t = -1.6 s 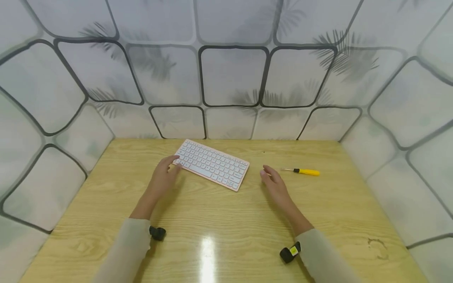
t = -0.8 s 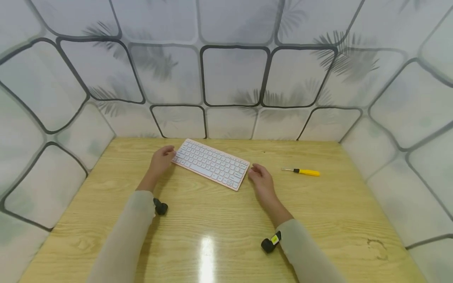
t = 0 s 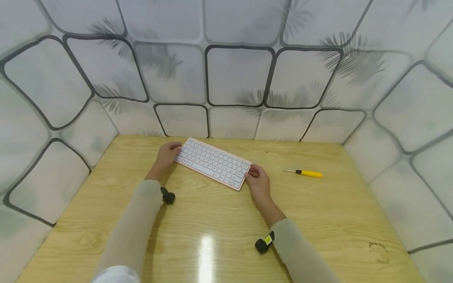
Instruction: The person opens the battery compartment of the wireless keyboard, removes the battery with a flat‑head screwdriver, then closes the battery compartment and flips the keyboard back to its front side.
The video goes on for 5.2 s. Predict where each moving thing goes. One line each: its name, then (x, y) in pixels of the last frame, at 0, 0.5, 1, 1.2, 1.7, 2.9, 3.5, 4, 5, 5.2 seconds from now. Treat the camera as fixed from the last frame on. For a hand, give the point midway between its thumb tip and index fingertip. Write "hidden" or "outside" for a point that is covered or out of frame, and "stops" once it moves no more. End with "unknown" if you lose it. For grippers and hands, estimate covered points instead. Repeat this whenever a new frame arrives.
pink and white wireless keyboard: (214, 164) (214, 164) (214, 164) (214, 165) (215, 168) (228, 178) (234, 184) stops
left hand: (181, 145) (181, 146) (181, 147) (180, 149) (180, 156) (189, 173) (194, 182) stops
right hand: (247, 169) (247, 171) (247, 171) (248, 171) (252, 171) (266, 174) (273, 176) stops

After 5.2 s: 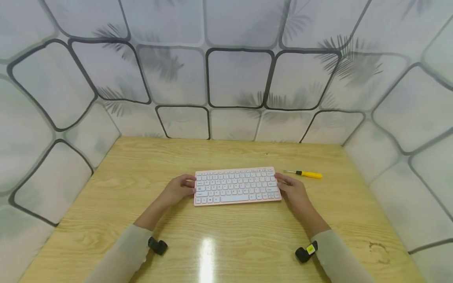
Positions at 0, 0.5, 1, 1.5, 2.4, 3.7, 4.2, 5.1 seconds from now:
pink and white wireless keyboard: (236, 186) (237, 185) (238, 182) (239, 177) (229, 174) (203, 162) (195, 161) (170, 160)
left hand: (196, 184) (196, 184) (212, 179) (253, 170) (253, 149) (218, 129) (200, 126) (156, 124)
right hand: (276, 178) (277, 176) (277, 172) (275, 165) (262, 149) (217, 132) (200, 142) (188, 175)

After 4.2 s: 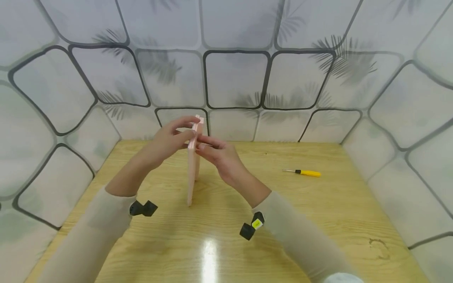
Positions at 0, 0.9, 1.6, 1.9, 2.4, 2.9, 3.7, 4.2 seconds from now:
pink and white wireless keyboard: (194, 161) (170, 161) (161, 166) (162, 166) (175, 168) (199, 176) (226, 180) (234, 183)
left hand: (199, 127) (156, 126) (128, 140) (123, 146) (134, 155) (158, 169) (189, 175) (198, 177)
right hand: (198, 142) (188, 176) (201, 180) (205, 177) (220, 172) (240, 173) (263, 175) (269, 177)

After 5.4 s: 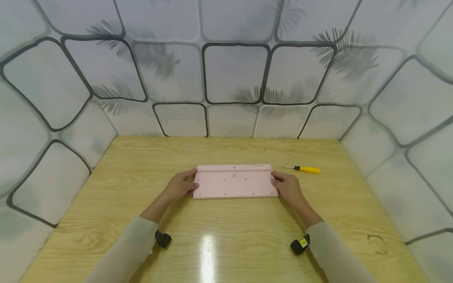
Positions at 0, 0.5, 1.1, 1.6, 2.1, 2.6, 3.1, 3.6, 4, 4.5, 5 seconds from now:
small pink battery cover: hidden hidden hidden hidden hidden hidden (259, 166) (258, 165) (259, 163) (257, 159) (234, 154)
left hand: (198, 176) (205, 164) (239, 165) (259, 165) (259, 165) (259, 165) (260, 165) (260, 164) (260, 162) (256, 157) (233, 154)
right hand: (271, 176) (271, 168) (266, 165) stops

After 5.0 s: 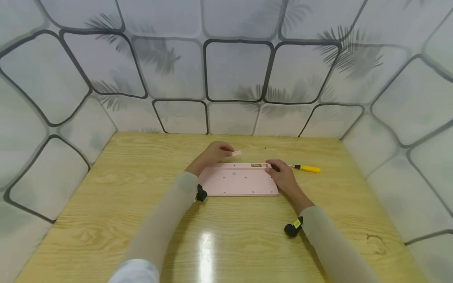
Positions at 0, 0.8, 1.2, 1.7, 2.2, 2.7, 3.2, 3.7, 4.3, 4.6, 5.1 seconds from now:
small pink battery cover: (234, 153) (219, 156) stops
left hand: (234, 153) (218, 155) (218, 154) (220, 152) (241, 157) (250, 164) stops
right hand: (266, 164) (266, 164) (266, 164) (266, 164) (266, 164) (266, 164) (266, 164) (271, 161) (298, 158) (307, 163) (307, 167)

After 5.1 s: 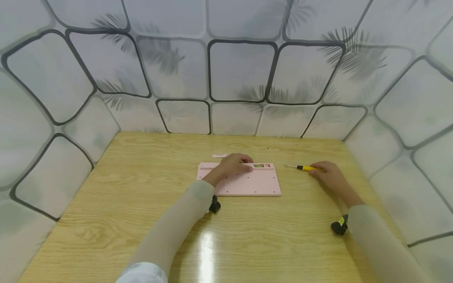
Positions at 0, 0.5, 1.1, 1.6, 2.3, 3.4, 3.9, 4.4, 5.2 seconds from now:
yellow-handled screwdriver: (306, 168) (306, 169) (306, 168) (304, 166) (296, 159) (284, 157) (282, 156) (279, 155) (274, 156)
right hand: (310, 168) (309, 169) (308, 168) (308, 164) (301, 157) (288, 154) (285, 153) (280, 152) (274, 152)

